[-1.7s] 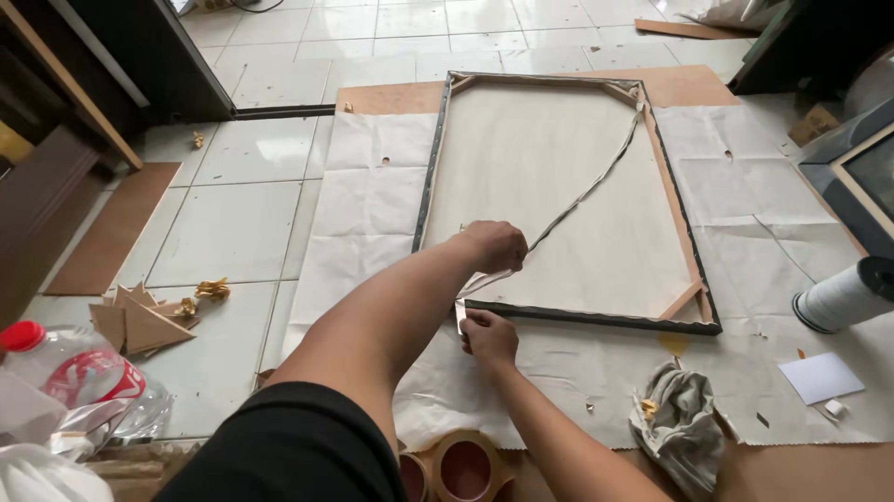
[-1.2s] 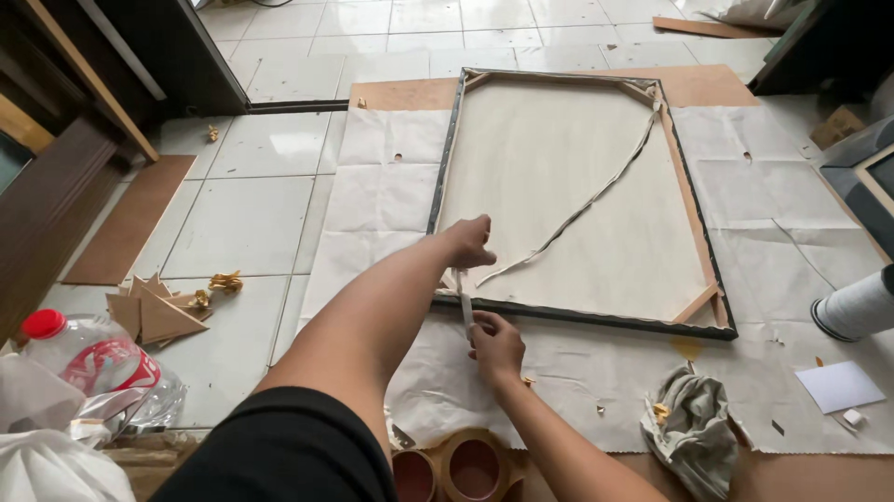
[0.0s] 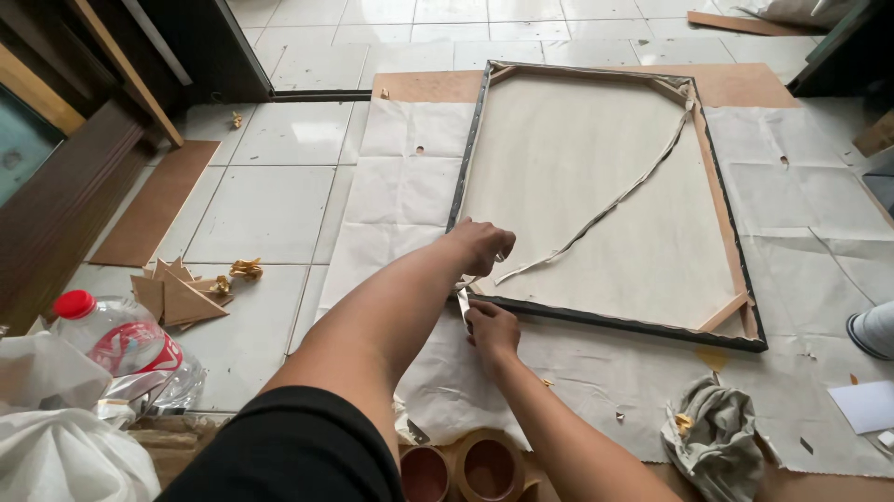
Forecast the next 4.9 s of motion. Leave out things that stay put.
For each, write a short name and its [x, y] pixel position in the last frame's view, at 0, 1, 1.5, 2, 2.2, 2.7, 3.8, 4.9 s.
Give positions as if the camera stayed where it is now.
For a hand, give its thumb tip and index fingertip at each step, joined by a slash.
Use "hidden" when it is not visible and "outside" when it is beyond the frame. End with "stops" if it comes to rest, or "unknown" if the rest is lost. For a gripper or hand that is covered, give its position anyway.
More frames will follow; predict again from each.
stretched canvas on wooden frame: [598, 192] [600, 191] [582, 199] [593, 172] [591, 170] [588, 169] [585, 169] [599, 169]
metal cutter blade: [464, 303] [600, 293] [673, 288] [711, 337] [720, 346] [697, 351] [667, 357] [718, 343]
left hand: [485, 261]/[502, 258] [468, 292]/[472, 276] [501, 355]/[538, 322] [648, 347]/[657, 332] [660, 348]/[673, 338] [672, 342]/[679, 331] [680, 338]/[681, 329] [614, 304]/[615, 292]
right hand: [468, 315]/[470, 304] [599, 315]/[595, 311] [672, 304]/[669, 305] [714, 346]/[710, 349] [718, 363]/[718, 368] [696, 371]/[700, 363] [665, 369]/[670, 362] [716, 359]/[717, 357]

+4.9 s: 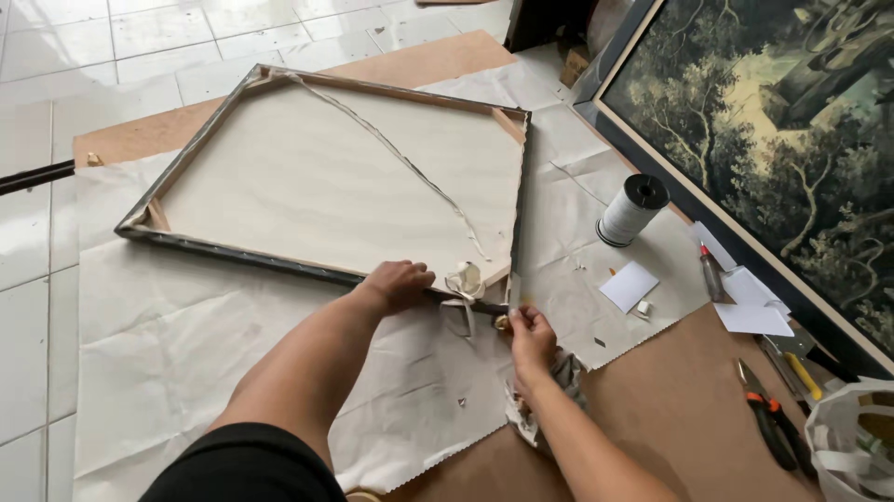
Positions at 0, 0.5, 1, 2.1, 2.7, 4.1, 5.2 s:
stretched canvas on wooden frame: [349, 181] [366, 190] [364, 190] [369, 185] [372, 183] [376, 194] [382, 192]
metal cutter blade: [514, 296] [561, 297] [537, 316] [537, 306] [526, 301] [507, 315] [473, 313]
curled strip of canvas: [465, 283] [495, 285] [526, 287] [523, 262] [528, 274] [488, 269] [510, 266]
left hand: [426, 299]/[423, 286] [526, 323]/[528, 281] [522, 307]/[521, 280] [527, 281]/[529, 277] [530, 276]/[533, 270] [484, 318]/[472, 293] [500, 288]/[500, 273]
right hand: [517, 310]/[518, 307] [559, 310]/[565, 313] [535, 331]/[539, 322] [540, 316]/[543, 309] [524, 311]/[522, 304] [508, 317]/[512, 311] [475, 313]/[471, 311]

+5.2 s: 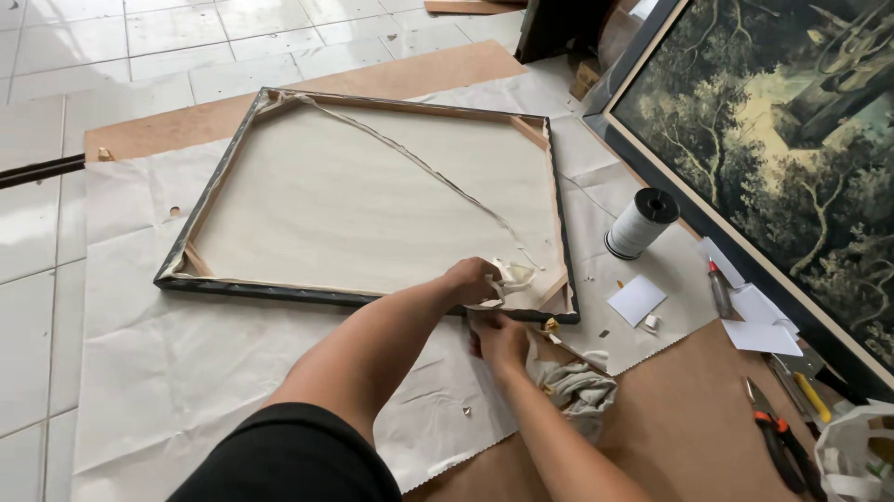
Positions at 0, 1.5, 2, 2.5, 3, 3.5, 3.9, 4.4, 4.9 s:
stretched canvas on wooden frame: [386, 199] [389, 204] [345, 229] [365, 220] stops
metal cutter blade: [472, 323] [503, 283] [501, 261] [477, 292] [465, 307] [458, 307] [435, 320] [428, 315] [410, 331]
curled strip of canvas: [511, 278] [436, 255] [436, 255] [446, 248] [442, 247] [439, 249] [442, 246] [445, 242] [447, 237]
left hand: [500, 299]/[501, 284] [361, 301]/[363, 283] [395, 316]/[396, 301] [406, 281]/[393, 266] [450, 293]/[448, 291] [456, 290]/[454, 285] [453, 279]/[449, 273] [449, 271]/[446, 264] [445, 263]/[439, 255]
right hand: [474, 324]/[471, 322] [498, 295]/[495, 297] [512, 262]/[525, 278] [482, 292]/[480, 294] [460, 326]/[468, 313] [458, 311]/[462, 302] [438, 321]/[437, 311] [433, 321]/[432, 307] [414, 333]/[415, 320]

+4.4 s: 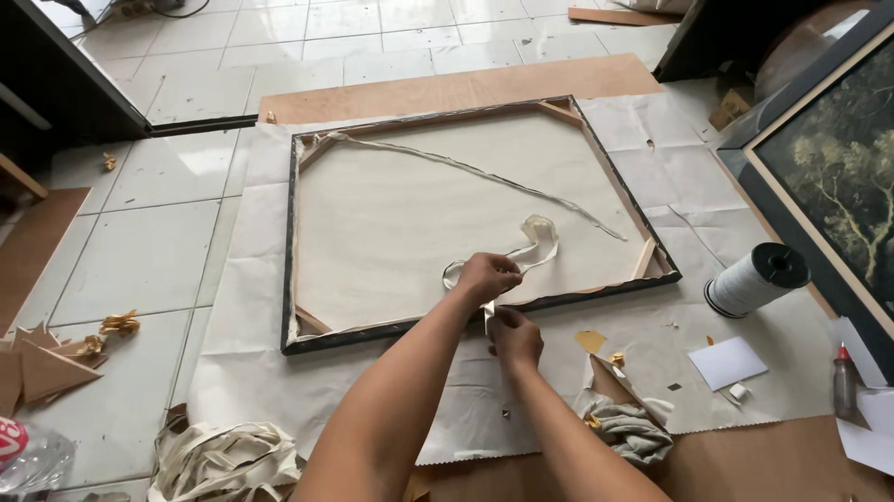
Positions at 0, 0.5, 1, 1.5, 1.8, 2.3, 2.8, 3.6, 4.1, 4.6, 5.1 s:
metal cutter blade: [489, 317] [468, 327] [466, 328] [467, 328] [438, 337] [430, 332] [442, 331] [441, 320] [410, 331] [361, 344] [365, 341]
curled strip of canvas: [522, 251] [524, 247] [511, 273] [506, 278] [503, 278] [497, 279] [485, 267] [487, 274] [484, 272] stops
left hand: [522, 280]/[520, 272] [518, 271]/[515, 262] [460, 311]/[460, 304] [457, 306]/[460, 302] [456, 302]/[457, 297] [414, 278]/[417, 273] [396, 299]/[402, 294] [428, 313]/[433, 307] [423, 307]/[428, 302] [420, 301]/[426, 294] [379, 319]/[381, 314]
right hand: [492, 324]/[494, 310] [471, 330]/[475, 318] [468, 332]/[471, 320] [467, 330]/[472, 316] [438, 342]/[442, 329] [433, 337]/[437, 324] [445, 344]/[455, 332] [442, 328]/[451, 319] [408, 336]/[418, 324] [360, 350]/[369, 335] [364, 347]/[375, 333]

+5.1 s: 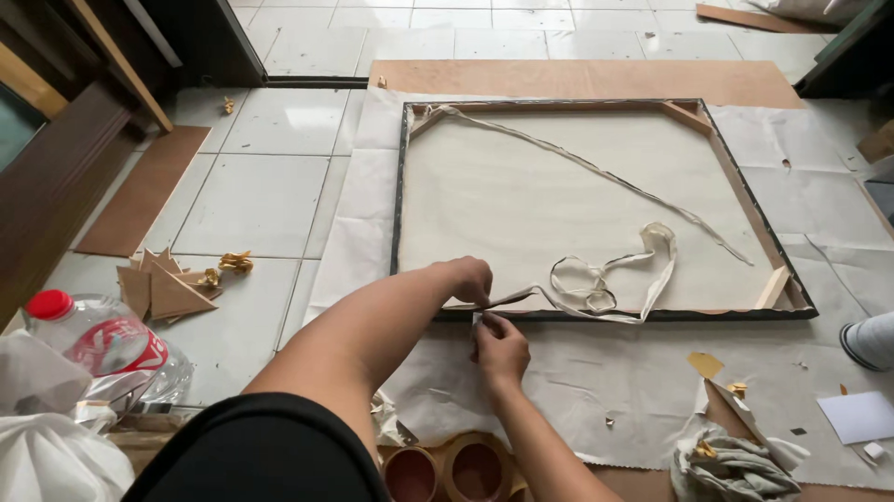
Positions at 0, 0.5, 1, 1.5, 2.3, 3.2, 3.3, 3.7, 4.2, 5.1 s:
stretched canvas on wooden frame: [580, 204] [580, 204] [580, 204] [580, 204] [580, 204] [580, 204] [580, 204] [580, 204] [579, 207] [536, 198]
metal cutter blade: [476, 322] [449, 328] [441, 321] [463, 320] [446, 324] [429, 319] [428, 320] [404, 327] [456, 317] [666, 290]
left hand: [486, 303]/[486, 298] [479, 300]/[483, 295] [474, 287]/[476, 284] [438, 307]/[447, 303] [432, 298]/[431, 298] [430, 301]/[440, 301] [430, 302]/[440, 300] [431, 290]/[438, 287] [399, 281]/[424, 272] [539, 379]/[561, 325]
right hand: [477, 329]/[485, 316] [449, 332]/[456, 320] [440, 337]/[450, 320] [460, 333]/[470, 318] [450, 343]/[451, 325] [430, 330]/[436, 315] [430, 329]/[435, 315] [408, 334]/[411, 321] [462, 334]/[463, 321] [652, 301]/[645, 300]

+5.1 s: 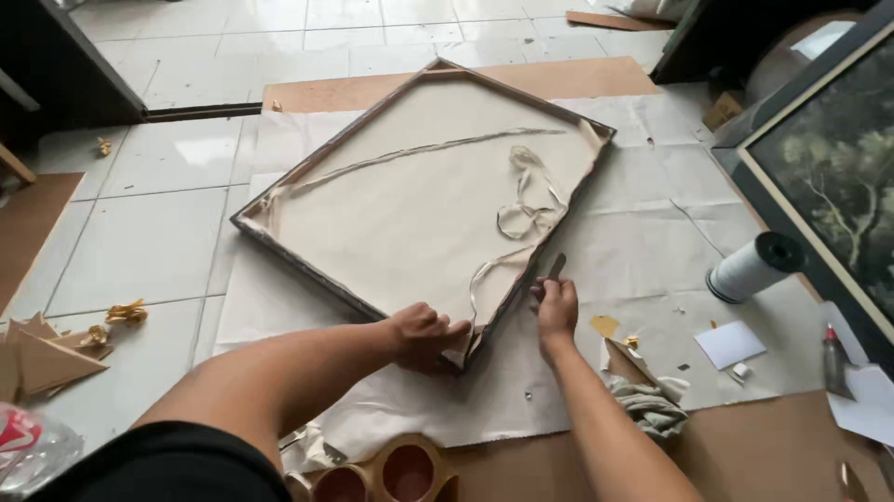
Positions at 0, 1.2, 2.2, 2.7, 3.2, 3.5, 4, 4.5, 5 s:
stretched canvas on wooden frame: [430, 202] [466, 172] [465, 171] [465, 172] [462, 173] [465, 170] stops
metal cutter blade: [556, 268] [563, 315] [553, 324] [546, 324] [538, 325] [538, 322] [587, 311] [583, 310] [575, 306]
curled strip of canvas: [528, 212] [557, 174] [558, 174] [558, 174] [555, 174] [556, 174] [567, 174] stops
left hand: [456, 374]/[469, 318] [552, 305]/[549, 297] [555, 302]/[550, 297] [558, 303]/[555, 297] [555, 302]/[551, 293] [549, 295]/[541, 282] [554, 315]/[554, 289] [560, 308]/[552, 302] [565, 303]/[554, 299]
right hand: [546, 280]/[541, 281] [569, 319]/[568, 311] [556, 319]/[562, 312] [551, 323]/[556, 317] [540, 326]/[545, 317] [538, 325]/[542, 318] [585, 321]/[591, 317] [589, 323]/[590, 316] [578, 315]/[582, 308]

